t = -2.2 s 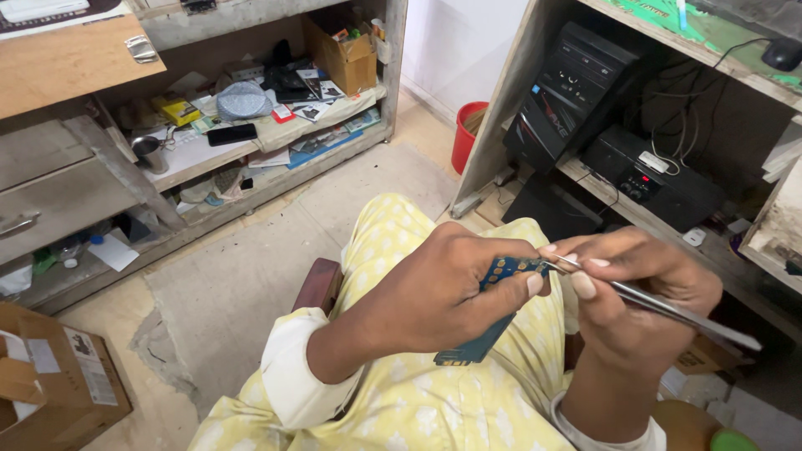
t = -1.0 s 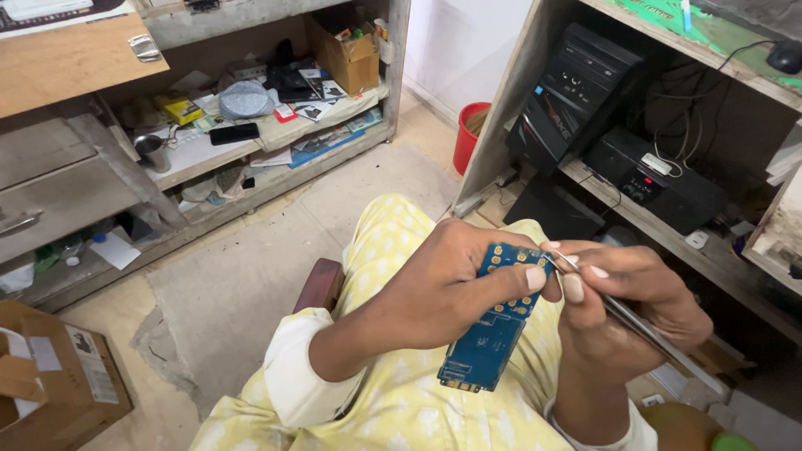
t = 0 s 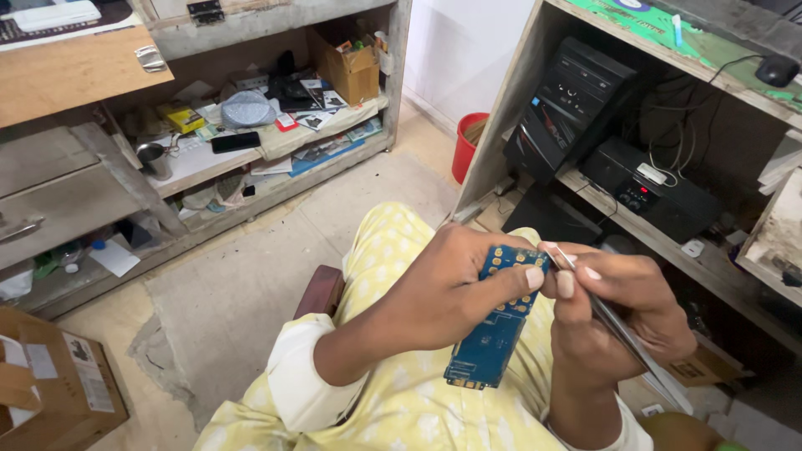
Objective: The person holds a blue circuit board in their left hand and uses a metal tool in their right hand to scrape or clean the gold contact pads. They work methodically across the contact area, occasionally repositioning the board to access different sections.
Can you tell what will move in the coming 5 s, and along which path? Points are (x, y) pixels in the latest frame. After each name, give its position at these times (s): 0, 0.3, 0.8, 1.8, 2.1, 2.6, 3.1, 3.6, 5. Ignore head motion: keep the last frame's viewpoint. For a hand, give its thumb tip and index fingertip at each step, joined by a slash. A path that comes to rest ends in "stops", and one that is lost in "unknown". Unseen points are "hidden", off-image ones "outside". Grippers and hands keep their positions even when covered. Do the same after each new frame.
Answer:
blue circuit board: (496, 317) (491, 320) (492, 317) (489, 317) (488, 312) (495, 304) (490, 301) (494, 303) (493, 317)
metal tweezers: (618, 330) (610, 336) (613, 330) (606, 322) (634, 333) (657, 314) (649, 297) (658, 301) (599, 331)
left hand: (539, 276)/(540, 284) (538, 280)/(544, 290) (534, 281)/(534, 291) (527, 282)/(538, 298) (520, 277)/(539, 293) (519, 273)/(548, 275) (526, 268)/(539, 280) (530, 271)/(541, 281) (529, 283)/(531, 289)
right hand: (568, 266)/(586, 272) (546, 274)/(572, 274) (549, 281)/(573, 282) (609, 326)/(558, 262) (646, 323)/(597, 269) (672, 302)/(669, 244) (616, 293)/(636, 259) (608, 275)/(616, 266) (550, 274)/(569, 277)

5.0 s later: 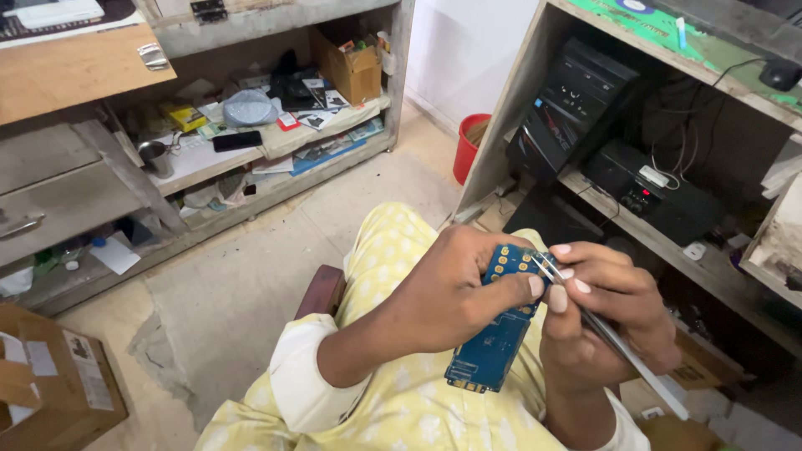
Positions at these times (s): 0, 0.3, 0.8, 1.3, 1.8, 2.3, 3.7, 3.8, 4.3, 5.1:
metal tweezers: (606, 333) (605, 332) (606, 327) (607, 325) (610, 325) (608, 325) (606, 322) (606, 315) (604, 319) (602, 321)

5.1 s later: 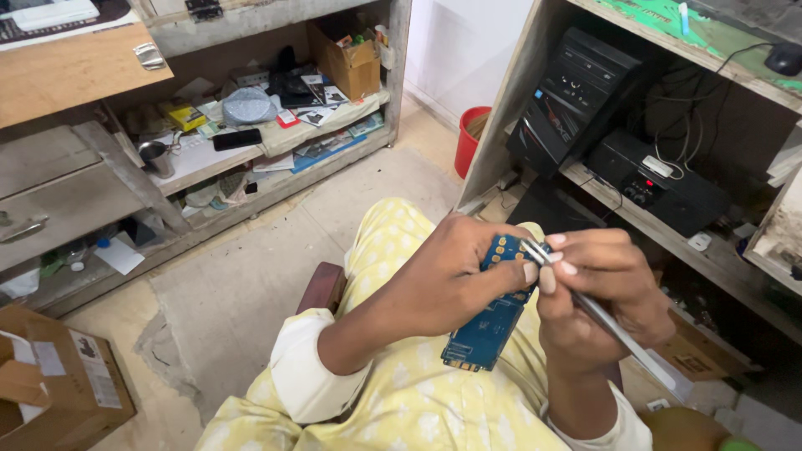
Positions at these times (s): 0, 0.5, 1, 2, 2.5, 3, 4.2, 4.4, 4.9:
blue circuit board: (494, 303) (493, 301) (494, 299) (493, 301) (487, 306) (486, 311) (492, 287) (490, 281) (484, 266)
metal tweezers: (598, 313) (598, 312) (596, 308) (599, 309) (672, 335) (600, 313) (688, 323) (651, 334) (604, 303)
left hand: (531, 270)/(524, 277) (530, 268)/(528, 274) (532, 262)/(528, 272) (529, 267)/(528, 275) (523, 272)/(542, 286) (531, 279)/(545, 292) (488, 230)/(533, 263) (485, 223)/(533, 250) (489, 225)/(523, 235)
right hand: (548, 261)/(567, 267) (547, 255)/(567, 261) (549, 254)/(567, 261) (546, 256)/(568, 261) (678, 334)/(643, 258) (600, 309)/(557, 261) (730, 345)/(663, 273) (653, 304)/(661, 284) (572, 280)/(585, 265)

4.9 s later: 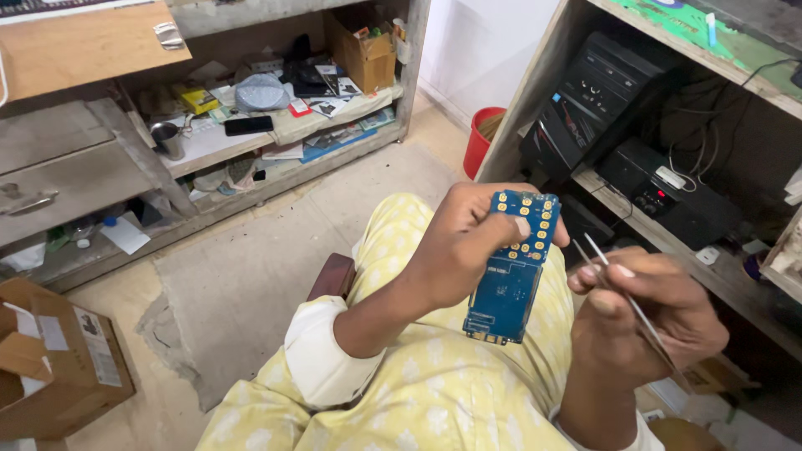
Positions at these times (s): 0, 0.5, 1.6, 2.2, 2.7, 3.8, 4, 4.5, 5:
blue circuit board: (511, 267) (512, 257) (517, 308) (511, 310) (514, 310) stops
metal tweezers: (633, 311) (639, 320) (610, 331) (605, 328) (605, 327) (607, 321) stops
left hand: (520, 226)/(552, 238) (517, 216)/(550, 224) (551, 269)/(564, 280) (551, 271)/(557, 278) (552, 267)/(556, 277) (550, 260)/(562, 274) (548, 260)/(563, 267) (548, 258)/(563, 265) (543, 261)/(556, 271)
right hand: (601, 285)/(613, 271) (602, 280)/(609, 273) (575, 283)/(586, 278) (561, 282)/(579, 283) (563, 275)/(585, 277) (557, 268)/(577, 270) (560, 263)/(578, 269) (556, 265)/(573, 270) (556, 273)/(574, 274)

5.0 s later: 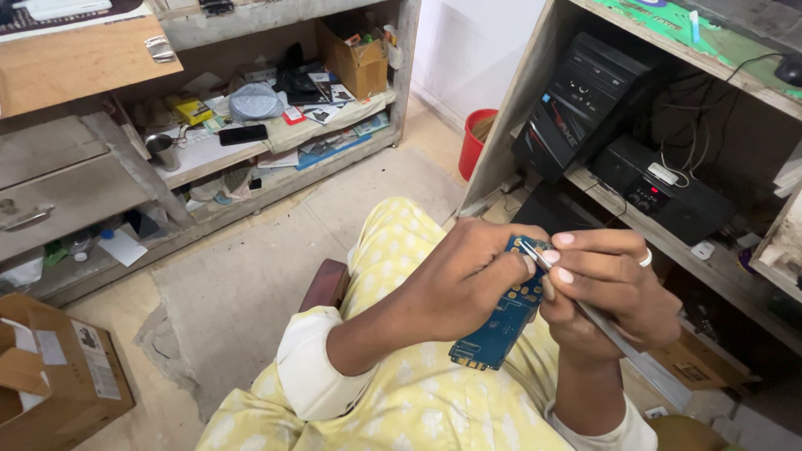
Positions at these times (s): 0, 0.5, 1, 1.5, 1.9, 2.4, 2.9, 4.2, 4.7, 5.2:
left hand: (525, 259)/(540, 269) (527, 250)/(543, 255) (523, 256)/(538, 263) (528, 247)/(544, 248) (529, 249)/(547, 262) (526, 248)/(543, 255) (527, 250)/(544, 257) (530, 245)/(546, 245) (531, 247)/(547, 243) (532, 247)/(548, 261)
right hand: (539, 271)/(557, 271) (539, 260)/(557, 268) (537, 263)/(555, 269) (538, 262)/(555, 269) (535, 260)/(550, 268) (536, 270)/(555, 267) (533, 257)/(551, 264) (538, 258)/(556, 265) (536, 259)/(552, 266) (543, 250)/(556, 260)

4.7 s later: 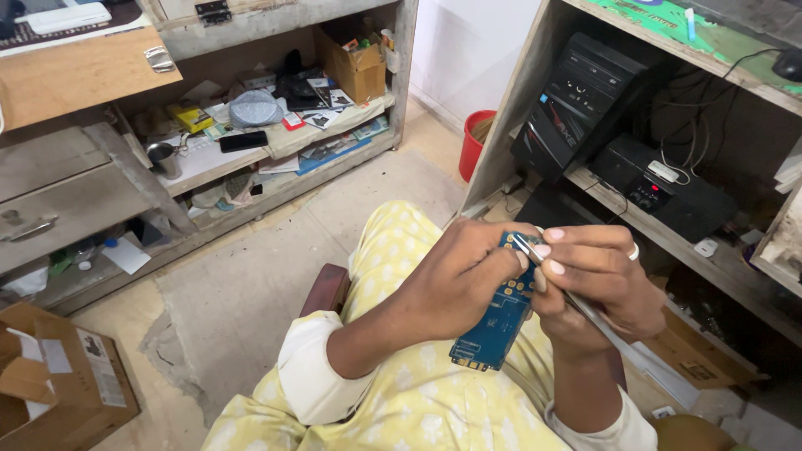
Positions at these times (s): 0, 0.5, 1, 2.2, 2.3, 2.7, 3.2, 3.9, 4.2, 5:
left hand: (523, 248)/(541, 243) (525, 248)/(541, 261) (525, 243)/(538, 253) (523, 245)/(538, 251) (526, 248)/(537, 268) (522, 250)/(536, 265) (522, 260)/(541, 255) (521, 262)/(538, 264) (521, 261)/(536, 269) (522, 261)/(538, 271)

